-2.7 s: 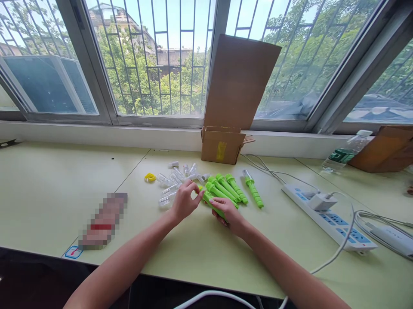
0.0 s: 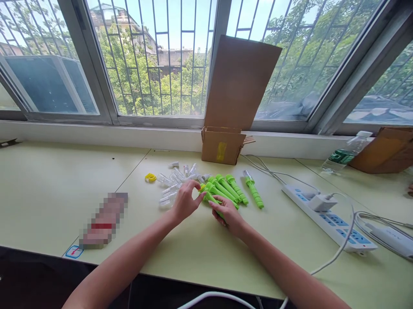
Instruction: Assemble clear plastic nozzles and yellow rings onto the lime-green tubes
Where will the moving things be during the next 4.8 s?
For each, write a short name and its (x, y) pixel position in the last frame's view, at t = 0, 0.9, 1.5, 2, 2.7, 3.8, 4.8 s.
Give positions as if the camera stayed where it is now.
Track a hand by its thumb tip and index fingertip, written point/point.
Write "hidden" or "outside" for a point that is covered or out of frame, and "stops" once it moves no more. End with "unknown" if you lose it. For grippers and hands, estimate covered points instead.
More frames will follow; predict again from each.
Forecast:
right hand: (209, 202)/(209, 201) (211, 201)/(212, 205) (209, 203)/(209, 207) (208, 202)/(210, 208) stops

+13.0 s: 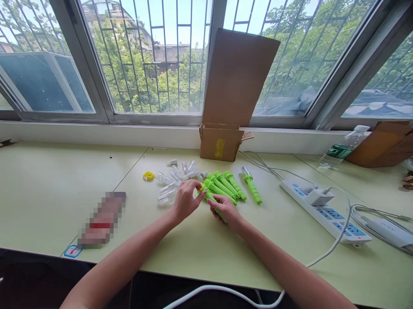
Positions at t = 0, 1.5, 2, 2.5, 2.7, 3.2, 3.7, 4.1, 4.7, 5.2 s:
right hand: (206, 200)/(211, 207) (207, 198)/(209, 205) (209, 198)/(211, 205) (210, 197)/(213, 205) (211, 197)/(213, 205) (207, 202)/(206, 199) (206, 201)/(206, 201) (205, 200)/(207, 204) (206, 199)/(209, 205) (207, 198)/(211, 207)

